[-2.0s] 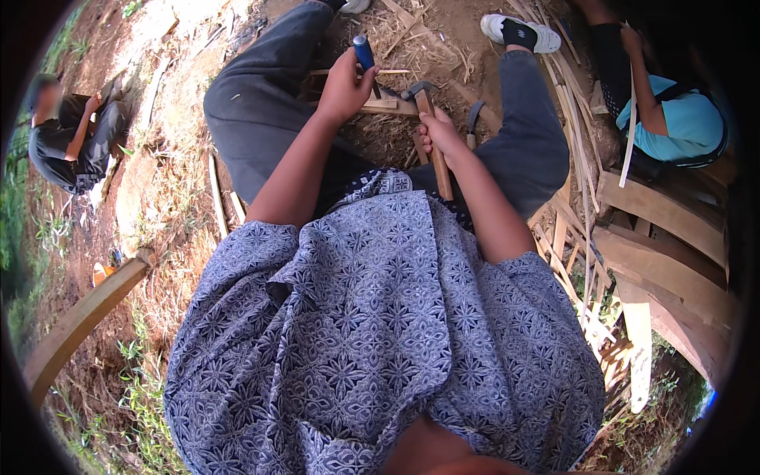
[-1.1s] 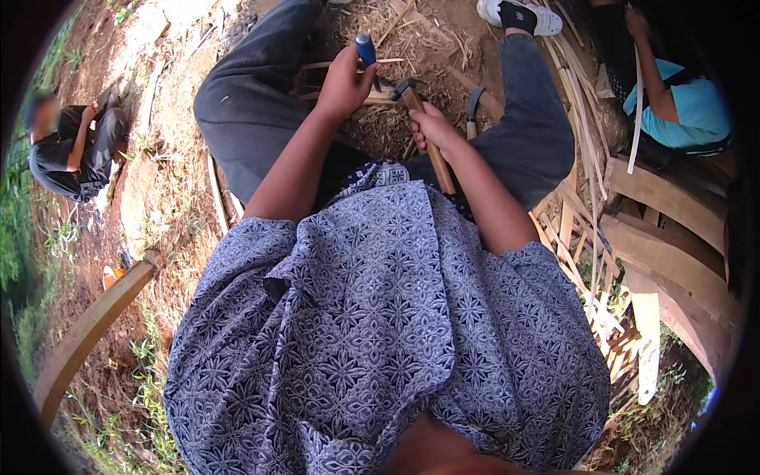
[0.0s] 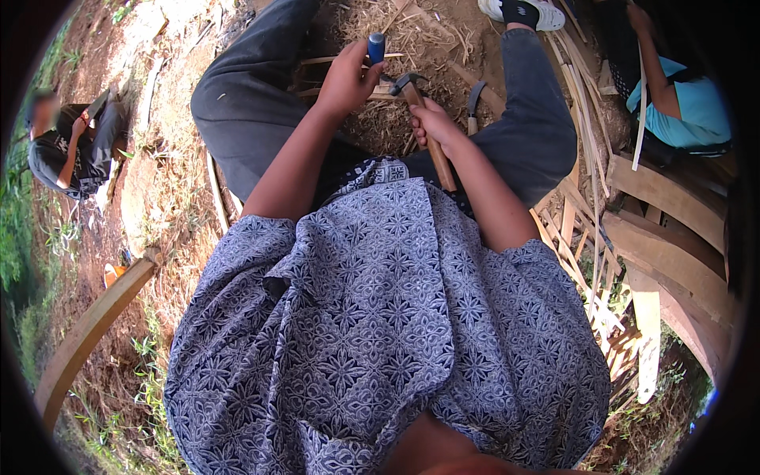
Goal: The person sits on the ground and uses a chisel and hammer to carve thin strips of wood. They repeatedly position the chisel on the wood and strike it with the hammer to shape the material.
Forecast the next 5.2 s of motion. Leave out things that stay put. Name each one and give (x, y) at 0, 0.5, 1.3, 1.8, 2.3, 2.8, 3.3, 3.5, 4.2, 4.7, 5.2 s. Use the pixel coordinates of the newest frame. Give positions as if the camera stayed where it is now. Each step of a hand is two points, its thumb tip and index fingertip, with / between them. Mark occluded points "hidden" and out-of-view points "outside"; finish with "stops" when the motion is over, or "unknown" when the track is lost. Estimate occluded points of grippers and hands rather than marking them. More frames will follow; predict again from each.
blue-handled chisel: (375, 61) (378, 64) (383, 65) (380, 75) (351, 54) (337, 53) (350, 79) (363, 73) (340, 57) (370, 81) (357, 54)
wooden-handled claw hammer: (427, 129) (427, 130) (435, 126) (440, 125) (451, 122) (424, 132) (433, 133) stops
short flat wood strip: (380, 96) (380, 96) (380, 96) (380, 96) (380, 96) (380, 96) (366, 88) (385, 79) (387, 86) (389, 89) (397, 95)
left hand: (384, 66)/(374, 53) (384, 67)/(376, 53) (389, 70)/(381, 56) (393, 81)/(394, 64) (358, 55)/(354, 56) (345, 52)/(342, 49) (346, 88)/(340, 78) (361, 85)/(356, 75) (358, 64)/(349, 59) (366, 89)/(364, 81) (368, 56)/(358, 52)
right hand: (411, 108)/(408, 107) (411, 108)/(407, 104) (420, 94)/(416, 94) (414, 91)/(409, 75) (434, 86)/(429, 78) (404, 106)/(401, 101) (416, 100)/(411, 102) (423, 101)/(418, 102) (413, 99)/(408, 101) (421, 99)/(414, 98) (419, 99)/(414, 99)

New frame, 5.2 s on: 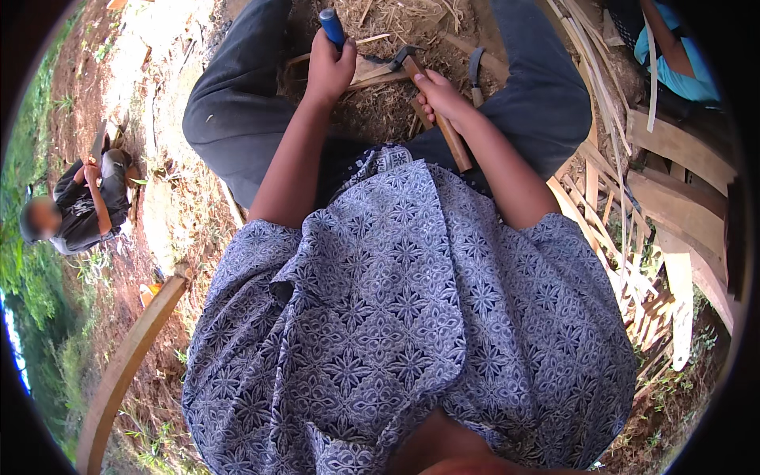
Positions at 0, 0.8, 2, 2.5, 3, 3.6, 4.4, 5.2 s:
blue-handled chisel: (341, 43) (370, 44) (373, 45) (377, 45) (380, 45) (380, 45) (390, 89) (330, 49)
wooden-handled claw hammer: (437, 109) (437, 110) (437, 109) (437, 109) (479, 43) (477, 81) (429, 100) (448, 96)
left hand: (353, 42)/(342, 41) (383, 48)/(377, 39) (385, 47)/(379, 41) (390, 51)/(385, 40) (391, 55)/(385, 44) (391, 54)/(385, 45) (389, 97)/(398, 84) (342, 39)/(337, 33)
right hand: (415, 76)/(411, 77) (417, 77)/(411, 76) (416, 76)/(409, 76) (416, 75)/(410, 76) (457, 17)/outside (438, 42)/(437, 17) (410, 67)/(405, 69) (436, 58)/(448, 53)

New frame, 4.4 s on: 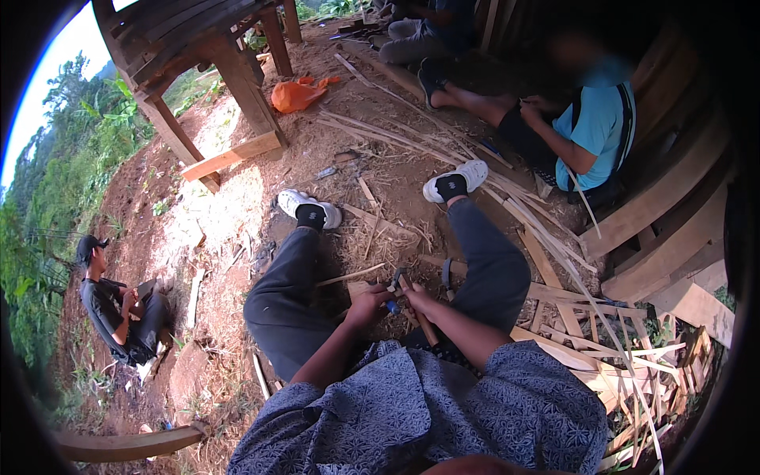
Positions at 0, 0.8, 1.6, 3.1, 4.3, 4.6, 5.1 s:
blue-handled chisel: (387, 304) (344, 275) (425, 249) (418, 257) stops
curved knife with pale handle: (446, 280) (446, 280) (446, 280) (384, 264) (367, 301) (362, 296) (365, 302)
short flat wood strip: (378, 294) (378, 294) (381, 282) (365, 277) (371, 297) (360, 296) (360, 299)
left hand: (388, 310)/(393, 300) (352, 269)/(348, 264) (366, 300)/(365, 291) (370, 285)/(363, 283) (342, 296)/(341, 292) stops
right hand: (403, 286)/(400, 288) (421, 274)/(430, 268) (425, 268)/(425, 267) (390, 279)/(392, 260) (373, 314)/(366, 300) (371, 317)/(364, 301) (373, 313)/(369, 297)

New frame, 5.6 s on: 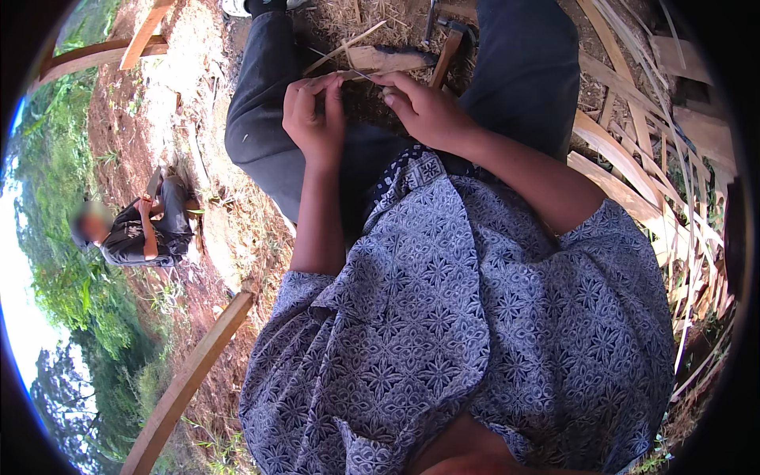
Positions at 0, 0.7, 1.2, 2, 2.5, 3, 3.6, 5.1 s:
curved knife with pale handle: (370, 78) (386, 58) (409, 54) (472, 17) (370, 5) (372, 17) (375, 65) (379, 72)
short flat wood strip: (349, 76) (343, 59) (341, 71) (416, 26) (355, 54) (349, 71) (353, 57) (352, 60)
left hand: (334, 80)/(330, 81) (327, 82)/(324, 82) (349, 75)/(341, 70) (422, 30)/(417, 18) (368, 74)/(348, 58) (333, 73)/(325, 76) (335, 59)/(326, 60) (330, 62)/(321, 57)
right hand: (387, 94)/(375, 73) (393, 87)/(383, 80) (414, 75)/(403, 75) (471, 44)/(473, 17) (368, 54)/outside (374, 52)/(377, 12) (383, 70)/(371, 51) (391, 82)/(382, 69)

